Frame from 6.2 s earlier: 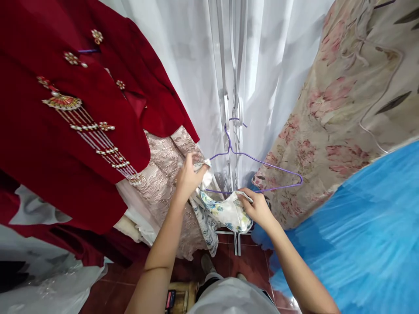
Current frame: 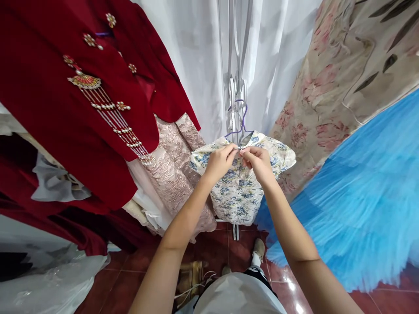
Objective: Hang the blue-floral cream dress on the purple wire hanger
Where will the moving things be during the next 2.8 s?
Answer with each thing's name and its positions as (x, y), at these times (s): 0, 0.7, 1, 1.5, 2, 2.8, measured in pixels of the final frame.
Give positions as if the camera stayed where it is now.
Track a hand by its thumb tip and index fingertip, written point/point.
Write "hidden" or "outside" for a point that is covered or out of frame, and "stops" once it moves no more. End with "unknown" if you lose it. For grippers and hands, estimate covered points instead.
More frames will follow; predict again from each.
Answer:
blue-floral cream dress: (240, 181) (229, 172) (232, 187) (217, 231) (248, 229) (249, 192)
left hand: (236, 152)/(239, 152) (179, 124)/(180, 130) unknown
right hand: (240, 153)/(241, 160) (238, 187)/(243, 194) (236, 199)/(241, 205) (217, 222)/(216, 208) (274, 198)/(277, 201) (274, 169)/(271, 167)

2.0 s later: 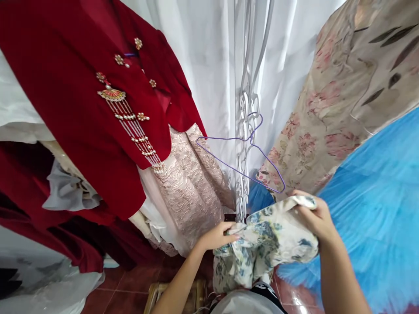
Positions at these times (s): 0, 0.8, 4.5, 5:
blue-floral cream dress: (265, 240) (263, 201) (248, 180) (238, 192)
left hand: (242, 239)/(238, 237) (201, 182)/(203, 183) unknown
right hand: (291, 206)/(294, 210) (287, 177)/(283, 175) (232, 202)/(230, 190) (242, 212)/(244, 215)

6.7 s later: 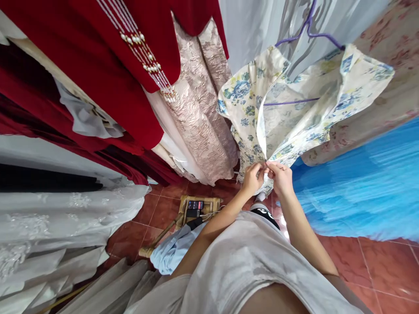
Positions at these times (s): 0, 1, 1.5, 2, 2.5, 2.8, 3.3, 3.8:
blue-floral cream dress: (285, 118) (292, 108) (290, 108) (270, 110) (278, 133) (280, 146) (274, 159) (281, 163)
left hand: (263, 171)/(265, 172) (267, 115)/(269, 101) (290, 68)/(287, 79) (226, 34)/(227, 42) unknown
right hand: (266, 162)/(267, 168) (305, 78)/(296, 95) (294, 87)/(291, 103) (268, 135)/(271, 142) (265, 148)/(267, 156) (274, 152)/(281, 143) (279, 147)/(271, 148) (301, 141)/(304, 150)

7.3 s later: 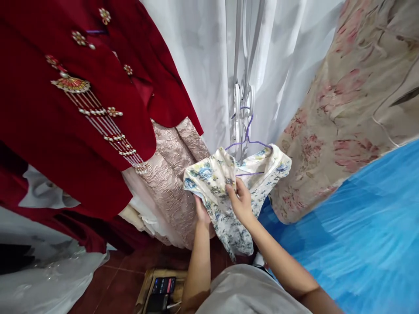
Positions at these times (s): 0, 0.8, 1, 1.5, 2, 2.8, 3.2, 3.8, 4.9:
blue-floral cream dress: (230, 194) (225, 189) (221, 195) (226, 190) (240, 190) (240, 193) (244, 187) (243, 198) (244, 210)
right hand: (229, 185)/(227, 181) (230, 203)/(231, 204) (227, 205)/(230, 204) (230, 212)/(232, 222) (238, 190)/(238, 201) (237, 217)/(240, 227) (247, 157)/(247, 168) (247, 164)/(247, 173) (220, 213)/(225, 198)

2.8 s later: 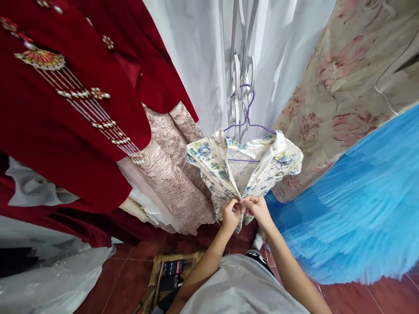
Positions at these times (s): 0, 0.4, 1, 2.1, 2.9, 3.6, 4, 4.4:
blue-floral cream dress: (241, 176) (245, 169) (247, 177) (246, 191) (247, 234) (256, 197) (237, 192) (228, 190)
left hand: (241, 203)/(241, 207) (258, 204)/(258, 208) (242, 150)/(245, 144) (203, 191)/(207, 194) (243, 233)/(241, 233) (207, 195)/(205, 197) (216, 159)/(213, 162) (226, 153)/(220, 160)
right hand: (240, 198)/(243, 207) (249, 137)/(249, 148) (250, 142)/(249, 153) (223, 195)/(227, 182) (261, 204)/(259, 213) (287, 188)/(281, 171) (255, 169)/(248, 151) (250, 168)/(240, 166)

